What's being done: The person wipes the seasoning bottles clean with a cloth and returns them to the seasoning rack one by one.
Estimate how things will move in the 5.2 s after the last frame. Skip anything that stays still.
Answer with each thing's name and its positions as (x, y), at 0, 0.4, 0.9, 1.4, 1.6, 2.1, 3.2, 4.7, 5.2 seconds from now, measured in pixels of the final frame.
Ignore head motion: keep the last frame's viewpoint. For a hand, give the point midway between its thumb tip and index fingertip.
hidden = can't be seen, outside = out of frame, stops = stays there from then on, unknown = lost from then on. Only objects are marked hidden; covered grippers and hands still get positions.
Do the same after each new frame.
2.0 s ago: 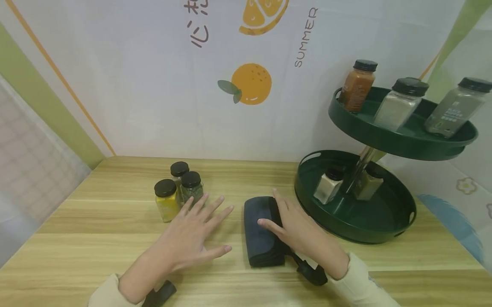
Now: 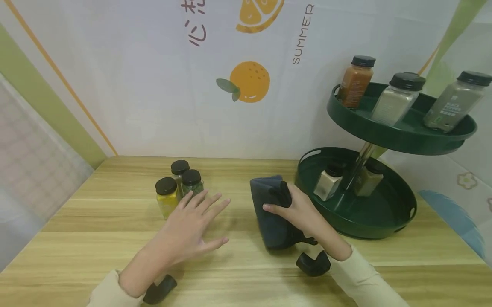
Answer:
dark blue-gray cloth: (272, 217) (272, 203) (267, 206) (266, 205) (266, 204) (267, 204) (264, 217) (263, 210) (260, 218)
yellow seasoning bottle with black cap: (168, 199) (168, 199) (170, 199) (168, 198) (166, 193) (207, 202) (240, 221) stops
left hand: (225, 219) (202, 195) (164, 191) (168, 199) (167, 194) (207, 202) (248, 228) stops
right hand: (266, 196) (268, 203) (267, 206) (267, 208) (267, 205) (265, 196) (263, 213) (266, 206) (260, 215)

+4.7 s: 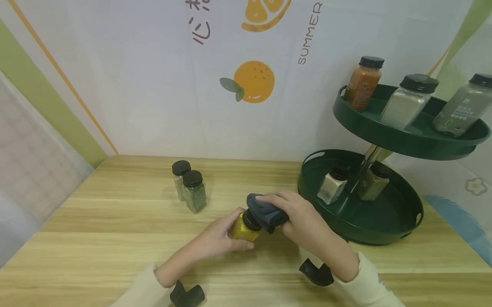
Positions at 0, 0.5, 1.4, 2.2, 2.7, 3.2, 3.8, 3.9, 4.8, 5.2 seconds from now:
dark blue-gray cloth: (267, 213) (263, 223) (262, 223) (259, 227) (264, 217) (260, 226) (265, 227) (265, 235) (267, 228) (267, 229)
right hand: (269, 210) (263, 219) (257, 219) (251, 225) (265, 215) (256, 225) (265, 225) (263, 233) (265, 228) (261, 229)

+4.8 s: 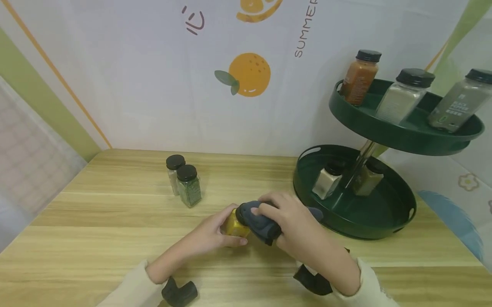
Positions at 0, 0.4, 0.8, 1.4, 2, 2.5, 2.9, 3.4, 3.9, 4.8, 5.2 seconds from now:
dark blue-gray cloth: (261, 223) (261, 224) (269, 211) (260, 223) (262, 225) (259, 214) (253, 223) (257, 213) (247, 228) (265, 206) (270, 204)
right hand: (259, 223) (255, 225) (267, 214) (256, 225) (257, 226) (253, 213) (245, 223) (251, 212) (239, 226) (269, 204) (267, 196)

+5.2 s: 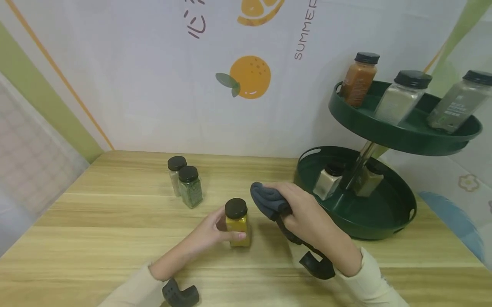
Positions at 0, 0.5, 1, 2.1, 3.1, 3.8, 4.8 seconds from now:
dark blue-gray cloth: (271, 204) (258, 211) (244, 225) (247, 221) (251, 215) (243, 229) (244, 225)
yellow seasoning bottle with black cap: (238, 223) (237, 220) (225, 214) (225, 212) (230, 216) (227, 211) (224, 214)
left hand: (241, 221) (239, 221) (232, 220) (231, 217) (234, 218) stops
right hand: (268, 196) (259, 206) (244, 221) (246, 217) (252, 212) (240, 223) (241, 219)

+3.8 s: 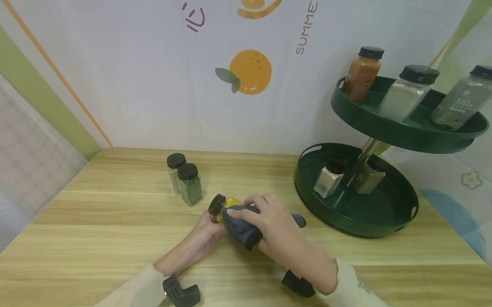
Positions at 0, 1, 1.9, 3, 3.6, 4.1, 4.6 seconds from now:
dark blue-gray cloth: (244, 228) (245, 223) (240, 223) (248, 224) (240, 233) (264, 216) (246, 227)
yellow seasoning bottle with black cap: (228, 210) (224, 212) (223, 210) (228, 212) (229, 210) (235, 217) (228, 211)
right hand: (241, 222) (242, 218) (246, 219) (246, 223) (240, 229) (261, 214) (242, 224)

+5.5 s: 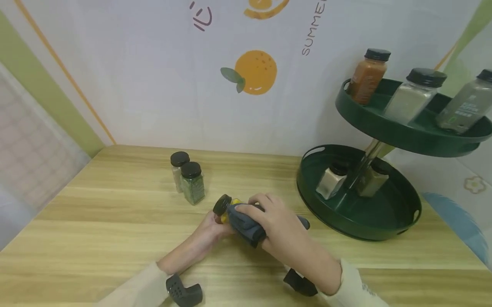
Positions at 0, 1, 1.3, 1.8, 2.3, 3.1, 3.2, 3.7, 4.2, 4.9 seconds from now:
dark blue-gray cloth: (248, 225) (259, 214) (256, 216) (250, 219) (252, 217) (247, 228) (247, 227) (257, 218) (258, 215) (252, 223)
yellow seasoning bottle with black cap: (229, 211) (239, 219) (236, 218) (230, 211) (231, 206) (231, 209) (231, 210) (238, 218) (237, 217) (232, 211)
left hand: (238, 220) (241, 221) (240, 220) (235, 215) (231, 208) (236, 219) (236, 220) (237, 220) (235, 219) (235, 215)
right hand: (240, 222) (254, 211) (254, 214) (251, 217) (255, 214) (241, 225) (240, 225) (253, 216) (253, 213) (248, 220)

